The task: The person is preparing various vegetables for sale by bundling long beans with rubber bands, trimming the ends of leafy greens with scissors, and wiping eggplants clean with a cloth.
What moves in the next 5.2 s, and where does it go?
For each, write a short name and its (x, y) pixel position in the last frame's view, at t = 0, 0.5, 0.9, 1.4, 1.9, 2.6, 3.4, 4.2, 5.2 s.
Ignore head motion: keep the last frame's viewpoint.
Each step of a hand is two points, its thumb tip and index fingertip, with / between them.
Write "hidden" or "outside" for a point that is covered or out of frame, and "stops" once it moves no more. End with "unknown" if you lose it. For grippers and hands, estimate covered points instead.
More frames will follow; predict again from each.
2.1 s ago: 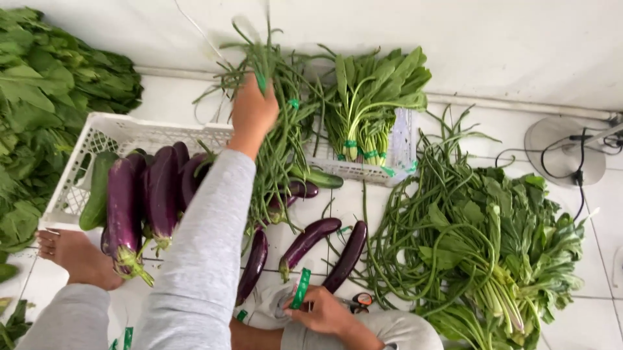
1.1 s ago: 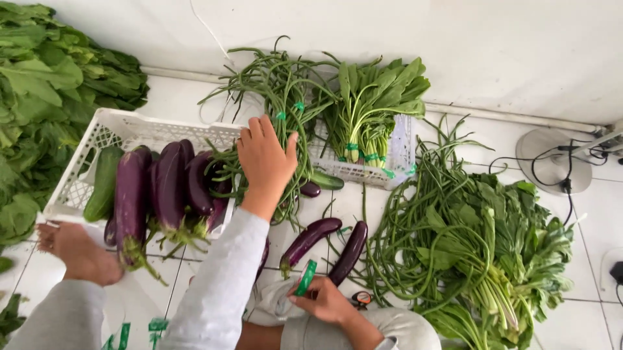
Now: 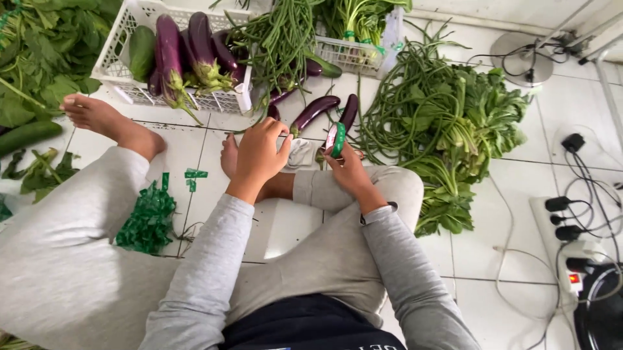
green tape roll: (336, 140) (354, 150) (387, 157) (377, 149) (376, 148) (357, 111) (368, 136) (361, 107) (361, 107)
white cloth: (302, 153) (302, 153) hidden hidden hidden (308, 170) (307, 126) (340, 126) (352, 105)
slender purple eggplant: (274, 113) (274, 113) (274, 113) (274, 113) (274, 113) (274, 113) (274, 113) (274, 113) (311, 95)
left hand: (290, 138)/(285, 135) (288, 148)/(284, 145) (326, 156)/(327, 156) (321, 142)/(326, 131) (353, 123)/(358, 103) (298, 170)/(296, 166) (305, 125)/(298, 126) (313, 118)/(304, 127) (308, 94)/(314, 94)
right hand: (327, 158)/(326, 154) (342, 166)/(344, 161) (377, 171)/(380, 168) (367, 171)/(368, 163) (366, 167)/(368, 162) (356, 128)/(359, 123) (374, 149)/(381, 151) (334, 134)/(339, 123) (348, 114)/(355, 94)

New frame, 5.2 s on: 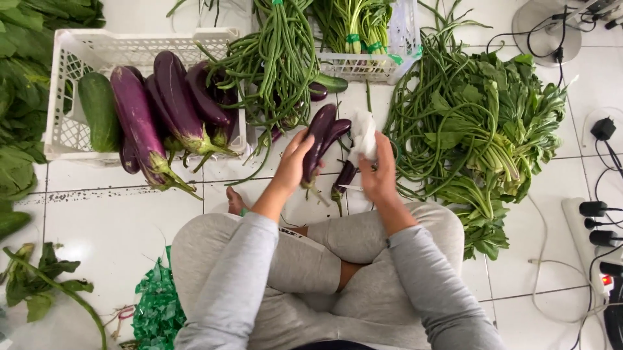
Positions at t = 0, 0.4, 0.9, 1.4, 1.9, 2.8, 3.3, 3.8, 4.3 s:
white cloth: (363, 136) (326, 137) (366, 121) (331, 131) (335, 135) (328, 145) (325, 145) (330, 137) (363, 118)
slender purple eggplant: (316, 141) (319, 164) (324, 139) (324, 170) (311, 143) (308, 137) (321, 131) (308, 146) (340, 157)
left hand: (312, 137)/(318, 130) (314, 126)/(329, 143) (319, 134)/(322, 130) (320, 146)/(336, 144) (305, 133)/(312, 131) (298, 129)/(307, 119) (307, 140)/(327, 133) (293, 130)/(310, 125) (339, 152)/(334, 132)
right hand: (362, 153)/(368, 131) (329, 159)/(322, 131) (385, 128)/(377, 116) (330, 147)/(323, 128) (331, 154)/(346, 121) (321, 158)/(326, 128) (320, 160)/(322, 128) (322, 163)/(326, 133) (365, 127)/(384, 105)

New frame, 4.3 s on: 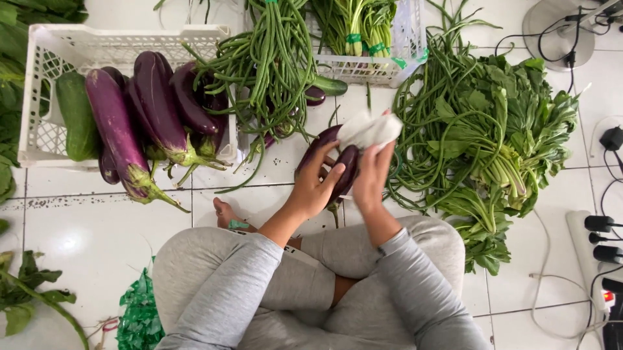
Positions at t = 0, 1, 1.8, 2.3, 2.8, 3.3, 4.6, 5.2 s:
white cloth: (370, 130) (383, 129) (332, 153) (339, 149) (372, 131) (320, 167) (365, 144) (350, 151)
slender purple eggplant: (343, 171) (350, 170) (326, 162) (312, 150) (335, 173) (322, 161) (322, 168) (326, 160)
left hand: (343, 166)/(338, 142) (353, 172)/(353, 154) (314, 150)/(337, 134) (302, 140)/(312, 132) (342, 169)/(341, 153) (313, 152)/(331, 144) (329, 155)/(329, 153) (333, 160)/(332, 146)
right hand: (371, 140)/(392, 116) (386, 137)/(402, 116) (329, 170)/(326, 140) (328, 190)/(316, 165) (373, 148)/(386, 115) (318, 185)/(310, 155) (371, 163)/(364, 120) (342, 166)/(364, 126)

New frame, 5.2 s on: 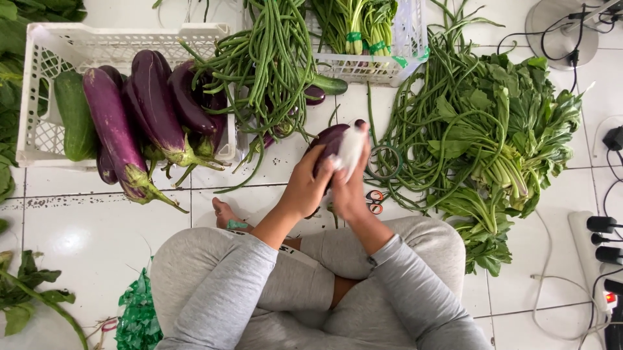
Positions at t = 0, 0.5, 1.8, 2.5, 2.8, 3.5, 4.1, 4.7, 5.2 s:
white cloth: (350, 151) (355, 146) (357, 139) (359, 140) (358, 145) (363, 157) (363, 162) (316, 166) (372, 129)
slender purple eggplant: (327, 160) (325, 154) (321, 153) (311, 146) (306, 145) (302, 149) (303, 151) (320, 147) (316, 171)
left hand: (333, 160)/(333, 146) (348, 167)/(325, 132) (331, 157)/(325, 142) (332, 150)/(306, 155) (314, 141)/(306, 155) (307, 136)/(301, 155) (311, 139)/(304, 158) (288, 141)/(319, 131) (314, 146)/(318, 144)
right hand: (343, 166)/(366, 126) (361, 170)/(342, 129) (343, 154)/(356, 123) (360, 147)/(380, 118) (363, 164)/(376, 112) (383, 168)/(374, 137) (383, 158)/(386, 161) (309, 187)/(298, 162) (374, 137)/(367, 126)

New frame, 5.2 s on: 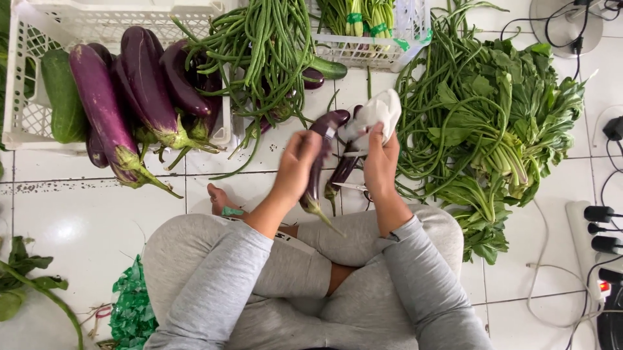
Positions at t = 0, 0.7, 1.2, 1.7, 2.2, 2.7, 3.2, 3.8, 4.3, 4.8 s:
white cloth: (376, 119) (380, 119) (331, 143) (342, 144) (341, 152) (342, 150) (349, 140) (350, 139) (354, 158) (361, 163)
slender purple eggplant: (317, 160) (335, 164) (320, 177) (306, 131) (317, 134) (304, 133) (298, 137) (300, 136) (299, 136) (298, 141)
left hand: (316, 135)/(320, 134) (348, 162)/(338, 138) (326, 145)/(328, 139) (323, 137)/(308, 122) (331, 148)/(304, 121) (317, 132)/(302, 142) (309, 124)/(299, 146) (316, 133)/(302, 145) (314, 132)/(303, 143) (313, 130)/(304, 140)
right hand: (378, 127)/(371, 116) (381, 129)/(370, 107) (328, 156)/(326, 121) (361, 136)/(349, 135) (347, 136)/(339, 138) (377, 130)/(364, 120) (406, 132)/(368, 102) (372, 158)/(369, 102) (377, 144)/(378, 143) (380, 149)/(374, 132)

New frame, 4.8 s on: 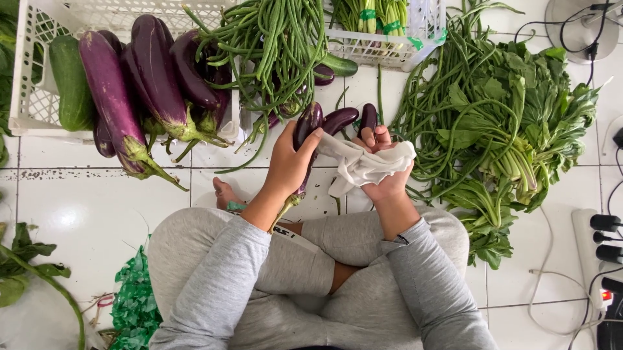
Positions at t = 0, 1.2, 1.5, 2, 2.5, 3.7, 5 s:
white cloth: (368, 162) (344, 156) (350, 153) (320, 157) (312, 161) (324, 173) (326, 164)
slender purple eggplant: (307, 138) (319, 145) (254, 104) (134, 62) (134, 62) (134, 62) hidden
left hand: (322, 127)/(313, 137) (336, 140)/(322, 138) (262, 100)/(257, 93) (181, 92)/(114, 53) (266, 114)/(249, 84) (326, 179)/(311, 168) (334, 193)/(325, 174)
right hand: (388, 148)/(382, 131) (349, 149)/(339, 139) (375, 139)/(366, 118) (343, 136)/(331, 126) (326, 149)/(318, 152) (419, 172)/(411, 162) (486, 223)/(507, 218)

